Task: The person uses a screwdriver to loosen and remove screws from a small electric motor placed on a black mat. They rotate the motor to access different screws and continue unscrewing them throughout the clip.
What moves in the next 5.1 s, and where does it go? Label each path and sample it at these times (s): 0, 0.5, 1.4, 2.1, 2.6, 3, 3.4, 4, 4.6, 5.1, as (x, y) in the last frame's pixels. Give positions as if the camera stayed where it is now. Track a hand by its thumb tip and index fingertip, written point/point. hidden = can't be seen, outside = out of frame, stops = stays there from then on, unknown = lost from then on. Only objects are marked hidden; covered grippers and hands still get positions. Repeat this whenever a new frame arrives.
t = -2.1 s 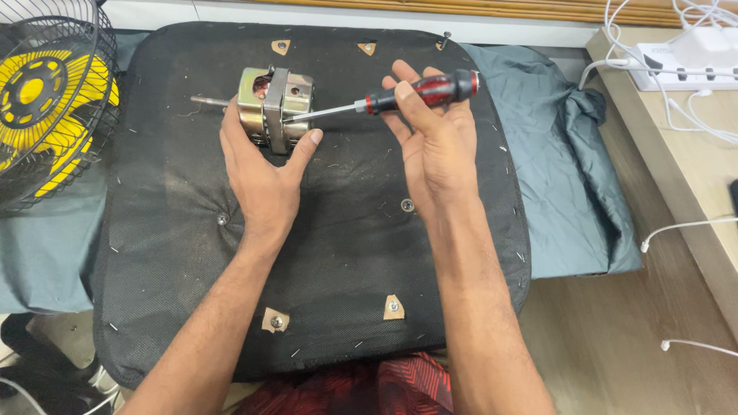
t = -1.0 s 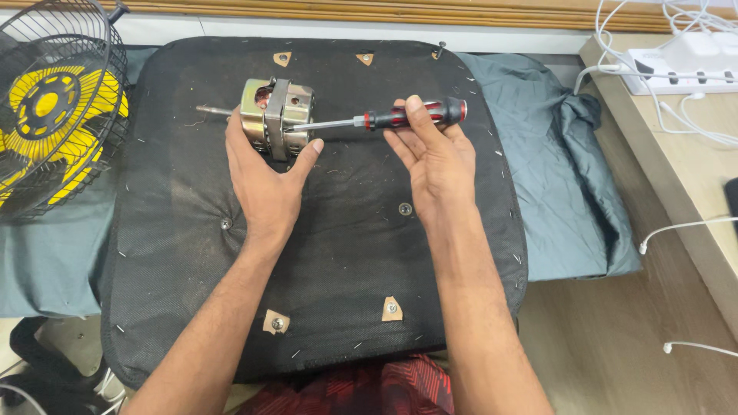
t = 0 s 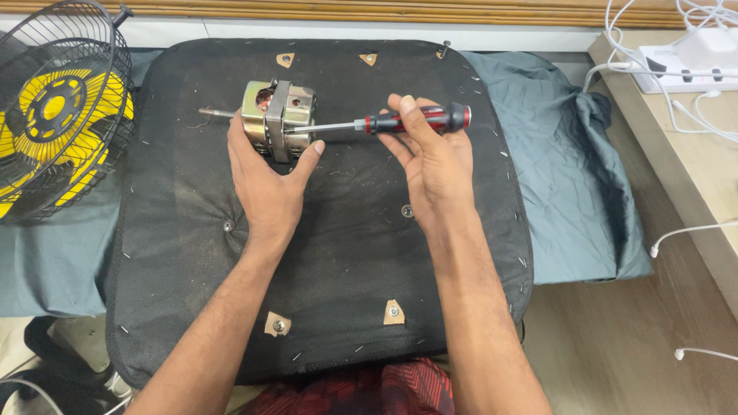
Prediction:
red and black screwdriver: (387, 122) (387, 115) (387, 113) (386, 119) (386, 123) (385, 129) (384, 130) stops
left hand: (319, 147)/(240, 111) (319, 146)/(240, 111) (320, 146)/(240, 111) (318, 146)/(242, 108) (318, 144)/(241, 109) (318, 145)/(241, 109) (313, 147)/(239, 107) (262, 131)/(249, 107) (288, 134)/(247, 108) (295, 133)/(247, 108)
right hand: (410, 106)/(414, 102) (405, 111)/(424, 89) (401, 111)/(421, 87) (401, 106)/(404, 108) (408, 118)/(418, 105) (402, 119)/(410, 118) (418, 118)/(414, 113) (447, 130)/(421, 118) (461, 126)/(423, 122) (422, 133)/(418, 132)

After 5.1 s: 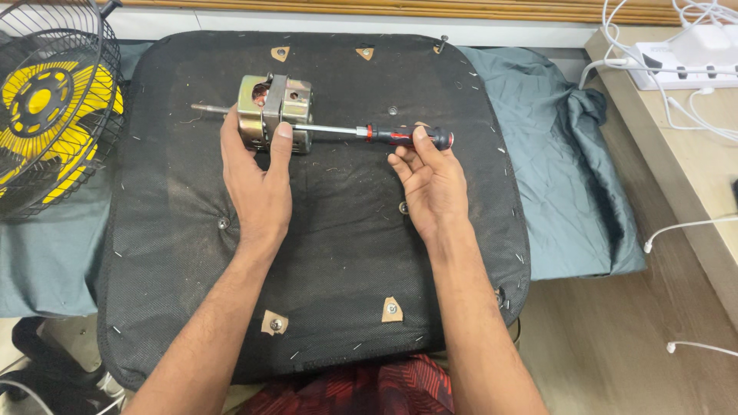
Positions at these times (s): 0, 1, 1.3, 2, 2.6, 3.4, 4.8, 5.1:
red and black screwdriver: (381, 133) (382, 134) (384, 134) (383, 123) (382, 122) (382, 122) (383, 113) (386, 117)
left hand: (291, 130)/(240, 103) (318, 140)/(236, 103) stops
right hand: (422, 130)/(418, 129) (430, 127)/(419, 132) (427, 132)/(424, 122) (422, 116)/(412, 114) (414, 100)/(418, 110) (419, 107)/(413, 100) (415, 108)/(427, 81) (410, 98)/(415, 94)

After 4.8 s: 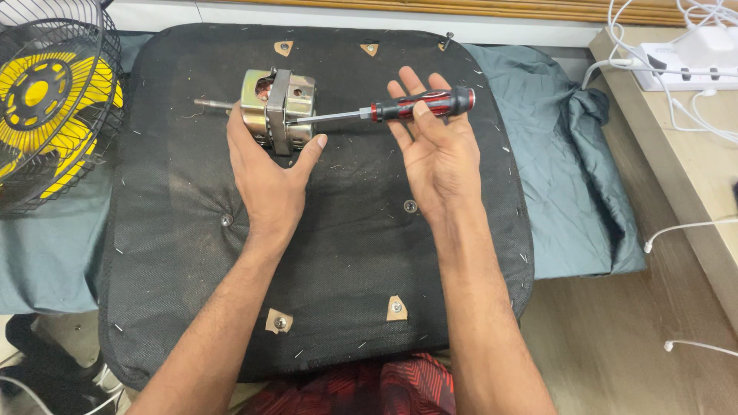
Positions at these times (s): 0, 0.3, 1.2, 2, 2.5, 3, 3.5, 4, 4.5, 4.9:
red and black screwdriver: (390, 110) (392, 114) (391, 110) (466, 91) (458, 61) (453, 53) (455, 55) (448, 58) (447, 31) (449, 32)
right hand: (423, 106)/(434, 78) (418, 95)/(422, 91) (412, 101)/(426, 84) (475, 69)/(505, 59) (453, 39)/(487, 25) (441, 38)/(474, 14) (449, 32)/(481, 16) (439, 39)/(478, 10) (426, 16)/outside (436, 16)/outside

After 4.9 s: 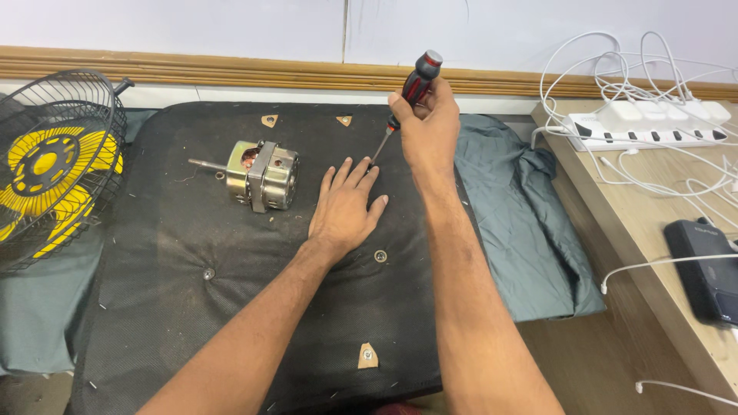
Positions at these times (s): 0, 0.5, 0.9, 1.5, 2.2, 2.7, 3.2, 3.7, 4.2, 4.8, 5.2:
red and black screwdriver: (405, 106) (401, 107) (401, 107) (396, 111) (397, 114) (405, 118) (408, 116) (404, 117) (407, 119) (402, 121) (410, 123)
right hand: (393, 95)/(415, 71) (385, 101)/(409, 86) (386, 101)/(408, 90) (391, 108)/(414, 71) (380, 111)/(401, 95) (386, 113)/(416, 93) (395, 111)/(416, 79) (389, 120)/(411, 108) (389, 118)/(414, 110) (389, 127)/(408, 108) (401, 131)/(420, 122)

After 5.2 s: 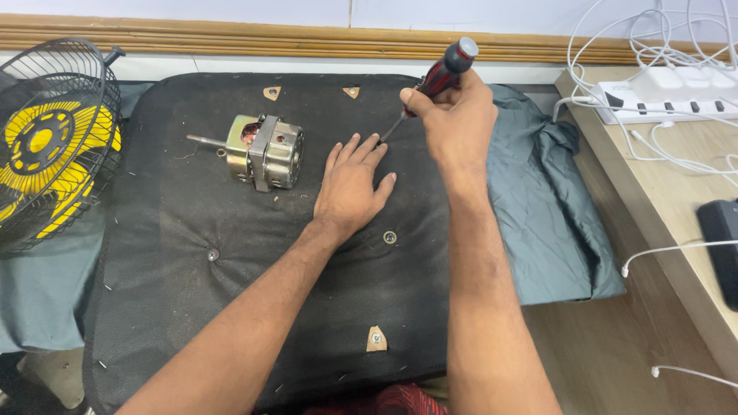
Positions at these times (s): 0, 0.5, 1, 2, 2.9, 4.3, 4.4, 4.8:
right hand: (413, 103)/(433, 92) (418, 92)/(448, 83) (410, 97)/(431, 78) (404, 81)/(440, 65) (406, 91)/(430, 75) (413, 91)/(435, 68) (409, 88)/(439, 70) (408, 91)/(437, 77)

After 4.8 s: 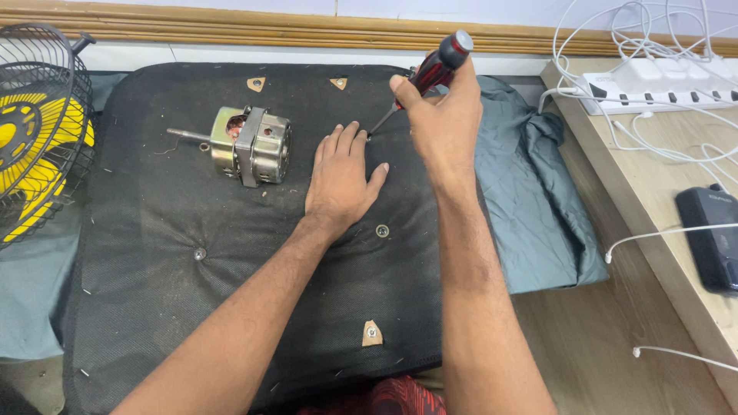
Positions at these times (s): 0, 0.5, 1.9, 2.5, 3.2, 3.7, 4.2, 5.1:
right hand: (399, 84)/(428, 70) (399, 82)/(428, 65) (402, 84)/(431, 72) (407, 84)/(430, 60) (399, 87)/(420, 62) (400, 89)/(423, 75) (411, 94)/(423, 57) (399, 87)/(418, 81)

